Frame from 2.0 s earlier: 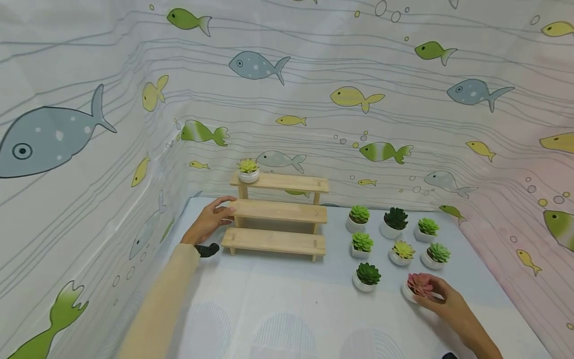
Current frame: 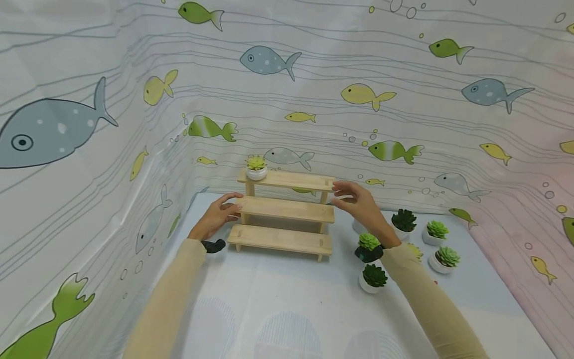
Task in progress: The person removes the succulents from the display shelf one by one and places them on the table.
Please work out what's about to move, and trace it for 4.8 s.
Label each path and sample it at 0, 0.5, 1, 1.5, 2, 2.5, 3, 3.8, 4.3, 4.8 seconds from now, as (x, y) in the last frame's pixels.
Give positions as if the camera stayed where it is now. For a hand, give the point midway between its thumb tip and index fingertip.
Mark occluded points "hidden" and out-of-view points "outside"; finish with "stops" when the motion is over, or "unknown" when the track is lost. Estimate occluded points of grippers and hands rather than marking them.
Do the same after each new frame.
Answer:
yellow-green succulent in white pot: (257, 170) (257, 170) (257, 170) (257, 166) (255, 169) (256, 169) (260, 167) (284, 173) (301, 180) (321, 191)
right hand: (329, 193) (294, 185) (271, 172) (258, 166) (252, 167) (250, 167) (255, 165) (279, 172) (297, 178) (317, 190)

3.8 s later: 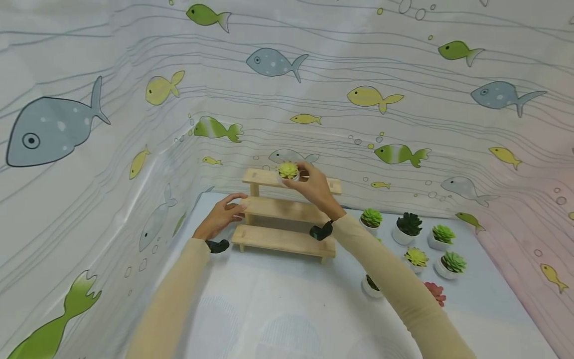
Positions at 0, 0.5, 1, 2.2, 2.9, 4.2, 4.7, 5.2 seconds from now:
yellow-green succulent in white pot: (289, 175) (305, 182) (325, 193) (377, 211) (405, 224) (465, 264) (478, 275) (478, 286)
right hand: (283, 173) (301, 180) (321, 192) (375, 208) (404, 221) (463, 261) (478, 272) (479, 284)

